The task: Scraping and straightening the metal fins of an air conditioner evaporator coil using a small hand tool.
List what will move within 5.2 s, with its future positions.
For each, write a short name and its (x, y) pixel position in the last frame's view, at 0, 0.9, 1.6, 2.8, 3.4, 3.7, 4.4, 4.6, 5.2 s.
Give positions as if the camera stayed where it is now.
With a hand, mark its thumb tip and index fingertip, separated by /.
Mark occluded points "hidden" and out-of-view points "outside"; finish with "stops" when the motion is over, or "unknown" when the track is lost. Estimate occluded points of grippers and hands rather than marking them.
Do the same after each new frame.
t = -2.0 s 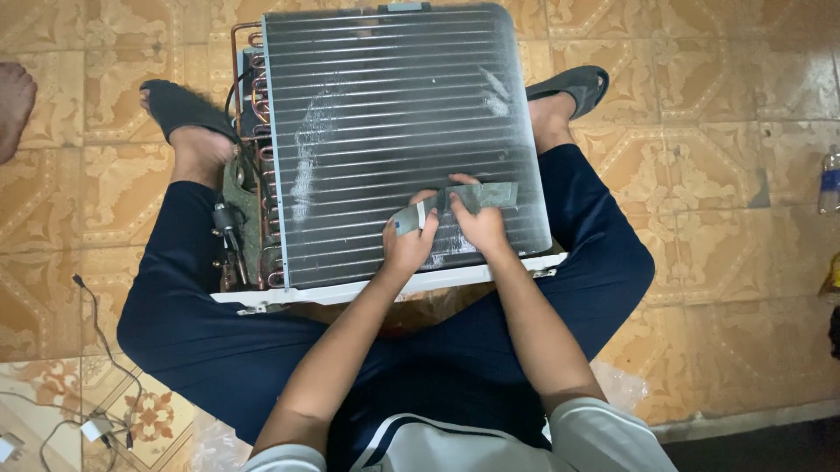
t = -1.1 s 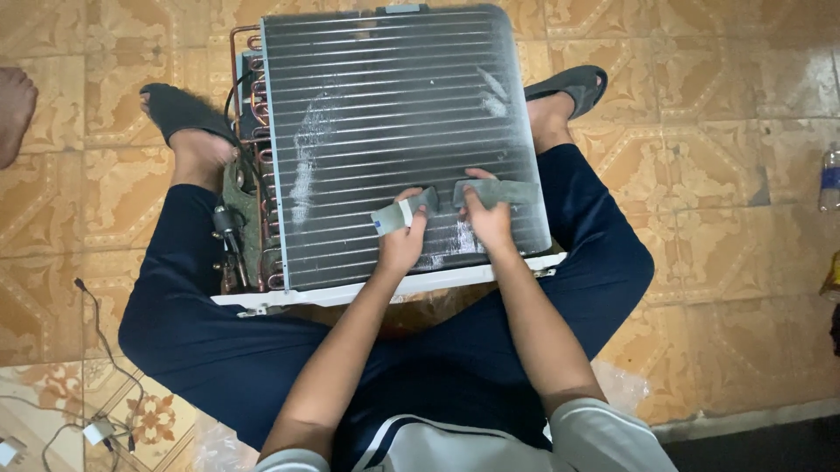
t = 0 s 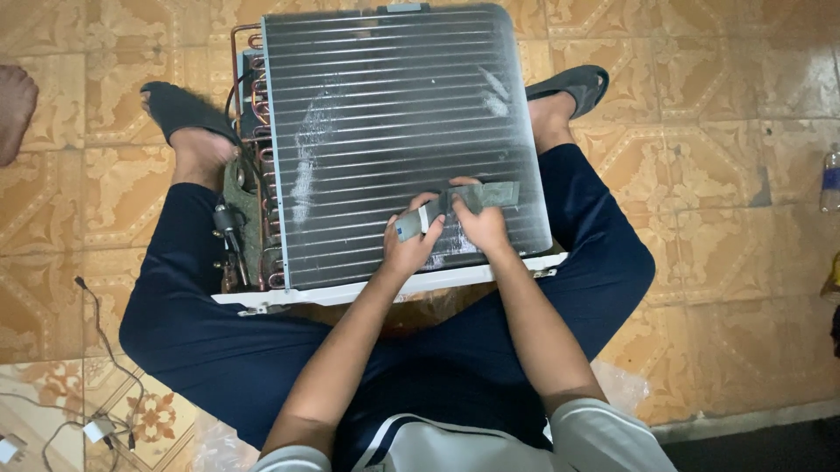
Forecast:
plain gray metal scraper: (483, 197) (484, 195) (492, 195) (509, 208) (504, 212) (494, 206) stops
left hand: (443, 219)/(436, 197) (443, 217)/(435, 197) (429, 219)/(425, 196) (438, 233)/(437, 215) (428, 222)/(425, 203) (431, 220)/(433, 195) (442, 234)/(444, 222) (442, 236)/(444, 222) (437, 231)/(441, 214)
right hand: (455, 202)/(451, 186) (457, 200)/(451, 185) (464, 195)/(460, 179) (477, 211)/(475, 194) (473, 214)/(473, 193) (462, 206)/(467, 178) (461, 221)/(457, 196) (464, 223)/(456, 199) (464, 213)/(459, 197)

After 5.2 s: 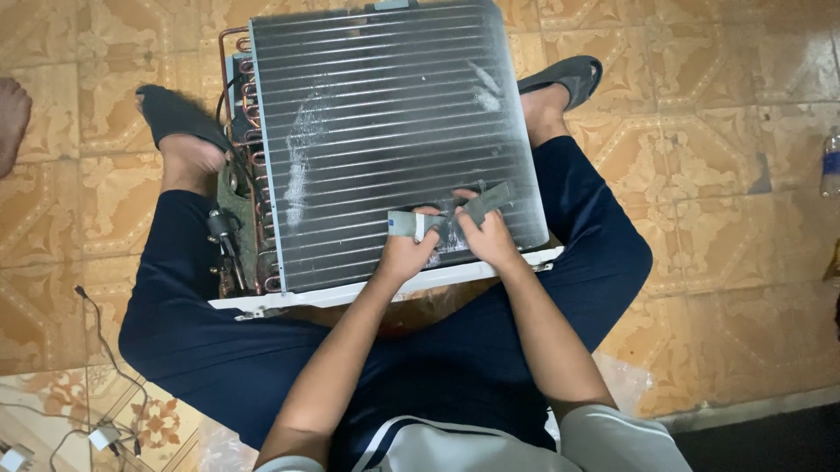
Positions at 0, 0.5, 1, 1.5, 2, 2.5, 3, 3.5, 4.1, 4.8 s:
flat metal scraper with white band: (417, 226) (412, 217) (407, 216) (409, 215) (411, 214) (413, 214) (413, 215) (404, 212) (410, 214) (411, 215)
plain gray metal scraper: (484, 205) (505, 185) (488, 190) (479, 195) (477, 195) (475, 197) (474, 200) (483, 194) (478, 199) (477, 199)
left hand: (433, 232)/(437, 214) (429, 214)/(429, 196) (430, 214)/(426, 198) (426, 212)/(428, 194) (429, 211)/(428, 193) (430, 213)/(430, 195) (433, 214)/(432, 196) (420, 207)/(417, 191) (428, 210)/(427, 192) (430, 211)/(431, 193)
right hand: (459, 212)/(453, 197) (470, 187)/(476, 158) (459, 186)/(466, 160) (450, 197)/(455, 165) (447, 201)/(451, 168) (448, 201)/(451, 168) (447, 200)/(449, 160) (453, 195)/(459, 160) (448, 199)/(451, 169) (447, 202)/(449, 172)

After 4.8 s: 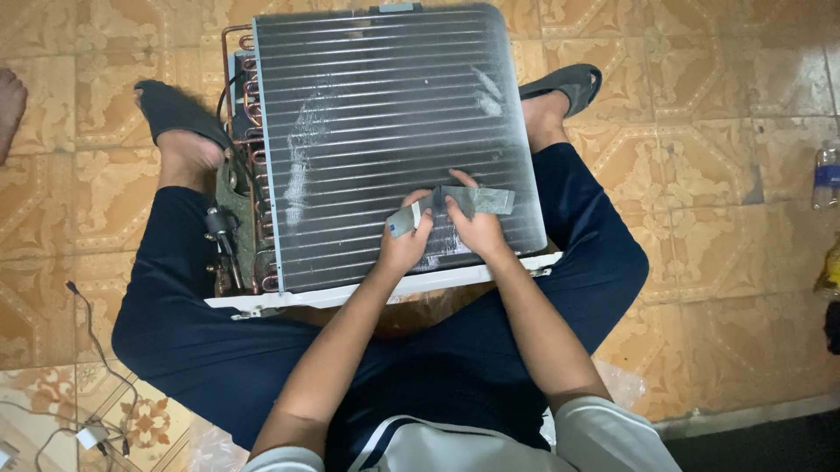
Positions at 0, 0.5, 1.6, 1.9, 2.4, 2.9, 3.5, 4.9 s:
flat metal scraper with white band: (412, 215) (414, 216) (409, 214) (413, 215) (416, 216) (397, 211) (412, 216) (394, 212)
left hand: (431, 212)/(432, 194) (432, 214)/(433, 195) (428, 215)/(426, 198) (430, 217)/(430, 199) (433, 216)/(432, 198) (415, 208)/(413, 192) (428, 219)/(430, 203) (413, 210)/(414, 194)

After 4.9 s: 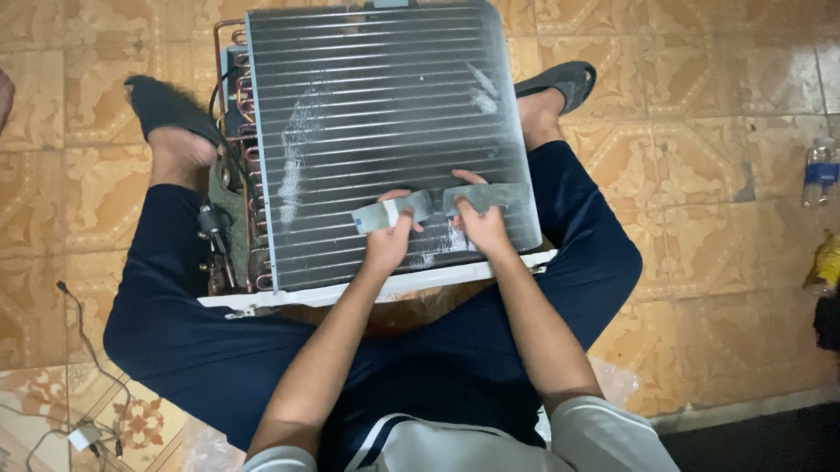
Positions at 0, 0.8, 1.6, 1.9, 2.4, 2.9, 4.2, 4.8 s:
flat metal scraper with white band: (390, 211) (401, 216) (399, 213) (406, 212) (402, 212) (433, 198) (451, 195) (453, 195)
plain gray metal scraper: (482, 198) (470, 204) (477, 199) (479, 197) (498, 206) (532, 184) (519, 185) (517, 184)
left hand: (409, 208)/(410, 193) (417, 217)/(417, 201) (416, 209)/(413, 192) (423, 209)/(422, 189) (422, 210)/(423, 192) (451, 197)/(451, 178) (468, 193)/(464, 177) (468, 195)/(467, 179)
right hand: (459, 200)/(455, 173) (440, 213)/(435, 187) (447, 201)/(446, 179) (450, 199)/(449, 175) (461, 202)/(465, 184) (506, 182)/(504, 160) (492, 187)/(487, 164) (491, 186)/(485, 163)

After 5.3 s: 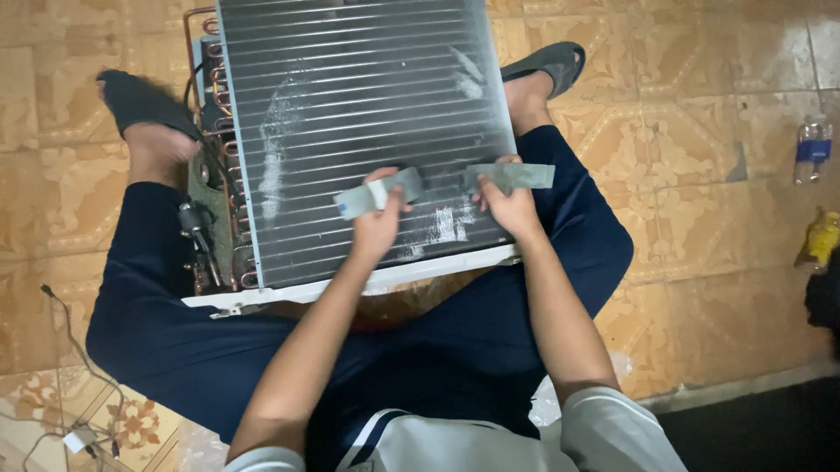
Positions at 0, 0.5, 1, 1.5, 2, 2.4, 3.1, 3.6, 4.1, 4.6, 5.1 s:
flat metal scraper with white band: (377, 194) (316, 208) (313, 210) (318, 207) (330, 175) (304, 177) (441, 198) (447, 191) (442, 190) stops
plain gray metal scraper: (509, 177) (438, 173) (405, 160) (461, 158) (466, 165) (494, 158) (510, 172) stops
left hand: (398, 188)/(395, 170) (330, 199)/(332, 186) (326, 202)/(326, 188) (331, 201)/(331, 187) (343, 182)/(352, 169) (317, 177)/(324, 160) (456, 187)/(460, 173) (462, 184)/(465, 169) (455, 184)/(457, 170) (455, 183)/(457, 171) (447, 182)/(451, 168)
right hand: (479, 178)/(486, 167) (418, 192)/(418, 190) (384, 175)/(383, 181) (440, 168)/(438, 182) (440, 169)/(439, 189) (466, 160)/(463, 178) (485, 173)/(483, 158) stops

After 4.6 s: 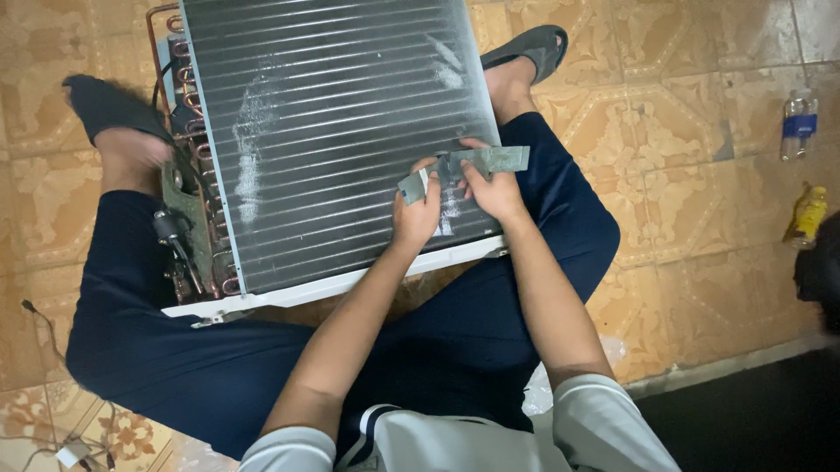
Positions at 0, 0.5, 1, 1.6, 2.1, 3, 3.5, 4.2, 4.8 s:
flat metal scraper with white band: (421, 181) (418, 179) (418, 179) (426, 183) (410, 185) (419, 182) (407, 179) (408, 146) (436, 155)
plain gray metal scraper: (491, 161) (489, 161) (491, 161) (501, 157) (505, 146) (500, 137) (502, 138) (485, 122) (498, 133)
left hand: (435, 174)/(436, 162) (427, 173)/(430, 160) (431, 174)/(435, 161) (439, 183)/(441, 167) (424, 192)/(424, 171) (432, 187)/(432, 167) (424, 189)/(423, 165) (422, 138)/(424, 124) (449, 148)/(451, 132)
right hand: (466, 165)/(463, 143) (465, 163)/(461, 141) (466, 164)/(462, 141) (474, 164)/(470, 142) (481, 152)/(478, 128) (503, 136)/(496, 113) (472, 155)/(466, 128) (461, 127)/(455, 105) (475, 138)/(469, 117)

